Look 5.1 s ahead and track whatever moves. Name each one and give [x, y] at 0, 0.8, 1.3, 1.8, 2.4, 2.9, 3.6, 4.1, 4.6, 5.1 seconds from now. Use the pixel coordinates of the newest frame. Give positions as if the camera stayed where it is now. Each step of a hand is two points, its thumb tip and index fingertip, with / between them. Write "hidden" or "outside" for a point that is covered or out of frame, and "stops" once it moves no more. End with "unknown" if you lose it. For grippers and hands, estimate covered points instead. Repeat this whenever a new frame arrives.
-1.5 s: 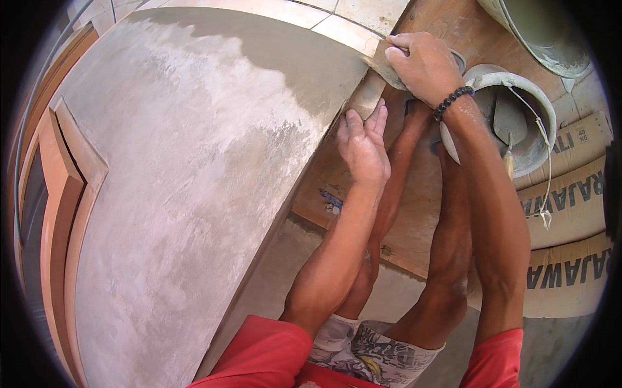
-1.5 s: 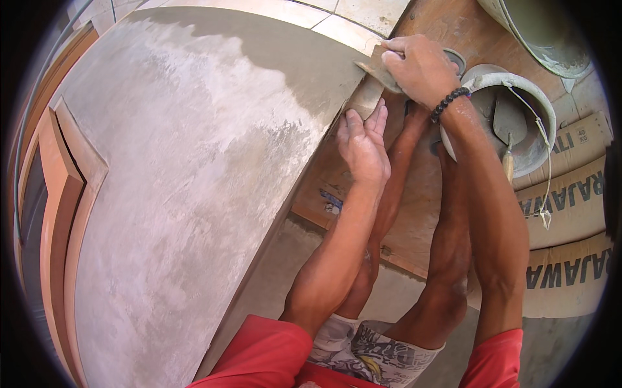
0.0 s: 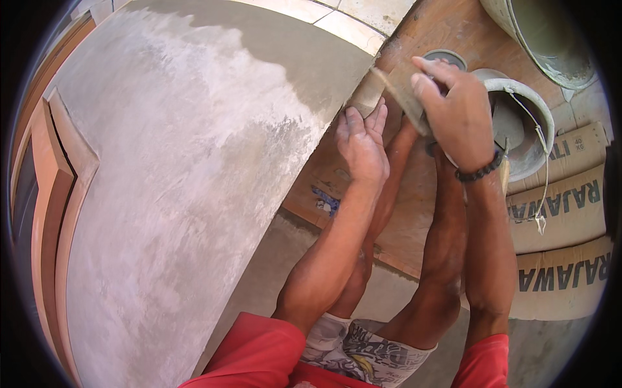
thin cement-coated plastering float: [404, 94] [414, 85] [382, 83] [387, 75] [382, 71] [408, 73] [403, 65] [422, 72] [392, 64] [404, 72]
right hand: [424, 77]/[422, 62] [431, 67]/[425, 59] [397, 87]/[392, 56] [404, 73]/[400, 46] [393, 53]/[394, 46] [423, 53]/[419, 52] [409, 40]/[410, 32] [437, 50]/[430, 57] [393, 43]/[389, 39] [426, 68]/[418, 50]

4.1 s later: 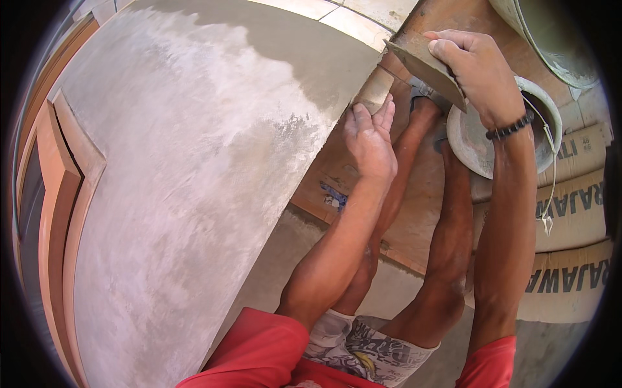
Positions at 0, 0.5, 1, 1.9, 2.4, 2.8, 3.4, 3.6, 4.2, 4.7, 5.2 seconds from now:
thin cement-coated plastering float: [426, 68] [395, 59] [407, 67] [387, 66] [400, 62] [382, 75] [393, 79] [356, 113] [410, 59] [411, 93] [403, 70]
right hand: [440, 45]/[433, 52] [396, 38]/[392, 34] [430, 63]/[421, 45] [395, 48]/[395, 42] [407, 36]/[410, 28] [392, 56]/[396, 49] [407, 63]/[411, 66] [377, 80]/[381, 58] [421, 53]/[411, 30] [427, 83]/[411, 55] [419, 59]/[412, 53]

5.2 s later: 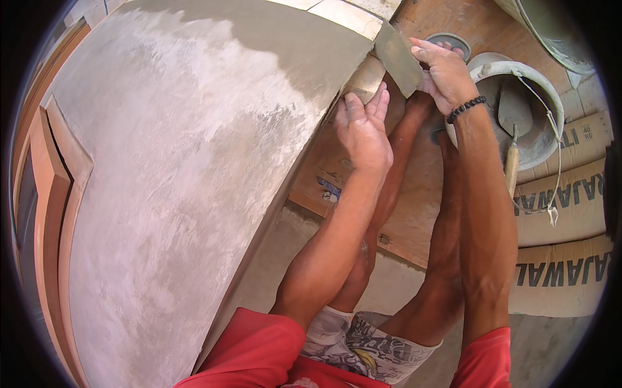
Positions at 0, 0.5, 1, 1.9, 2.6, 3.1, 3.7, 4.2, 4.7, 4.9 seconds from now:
wooden plastering float with block handle: [364, 81] [355, 88] [364, 81] hidden hidden hidden hidden [341, 98] [359, 81] [320, 107]
thin cement-coated plastering float: [398, 59] [389, 88] [396, 67] [361, 115] [367, 79] [361, 74] [321, 106] [370, 78] [387, 45] [343, 91]
right hand: [414, 47]/[407, 42] [411, 72]/[393, 64] [412, 63]/[403, 40] [389, 96]/[384, 73] [396, 54]/[392, 26] [375, 56]/[380, 47] [340, 79]/[347, 67] [377, 40]/[383, 45] [391, 19]/[398, 26] [357, 47]/[365, 49]

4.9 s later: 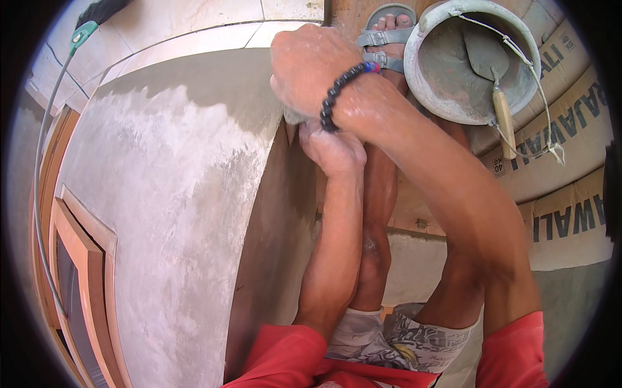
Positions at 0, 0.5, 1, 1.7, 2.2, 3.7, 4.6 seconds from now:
wooden plastering float with block handle: [291, 127] [312, 91] [313, 90] [314, 89] [317, 89] outside [258, 65]
thin cement-coated plastering float: [292, 111] [321, 49] [272, 133] [371, 50] [400, 72] [533, 257] [516, 227]
left hand: [310, 106]/[315, 90] [305, 106]/[311, 90] [299, 112]/[307, 94] [312, 97]/[314, 88] [312, 92]/[317, 90] [314, 33]/[292, 5] [239, 76]/[252, 63]
right hand: [285, 66]/[298, 63] [328, 37]/[335, 32] [299, 87]/[303, 74] [386, 32]/[373, 31] [415, 53]/[396, 45] [558, 255]/[553, 213] [543, 229]/[530, 186]

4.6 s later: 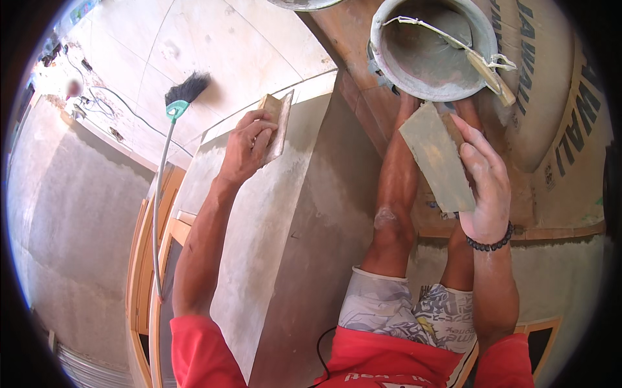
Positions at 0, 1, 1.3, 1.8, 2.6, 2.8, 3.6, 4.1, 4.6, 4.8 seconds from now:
wooden plastering float with block handle: [275, 126] [316, 113] [311, 113] stops
thin cement-coated plastering float: [437, 157] [421, 142] stops
left hand: [268, 133]/[273, 126] [307, 116]/[314, 101] [301, 114]/[305, 98] [303, 115]/[306, 101] [304, 118]/[307, 103] stops
right hand: [470, 147]/[449, 119] [442, 132]/[430, 117] stops

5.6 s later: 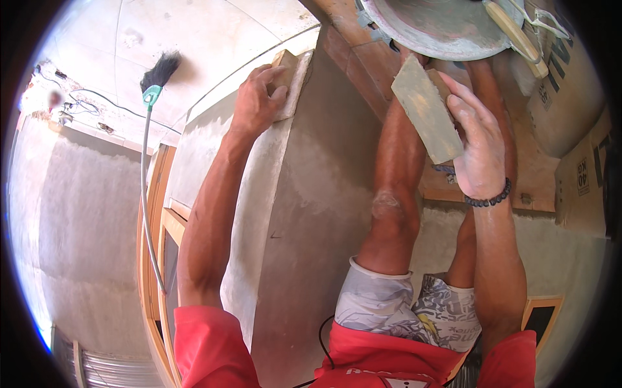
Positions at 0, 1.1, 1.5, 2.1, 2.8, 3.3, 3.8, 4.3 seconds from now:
left hand: [282, 89]/[282, 70] [280, 89]/[280, 70] [280, 89]/[280, 69] [281, 89]/[280, 70] [282, 89]/[281, 69] [296, 93]/[290, 75] [304, 100]/[290, 80] [302, 100]/[290, 77]

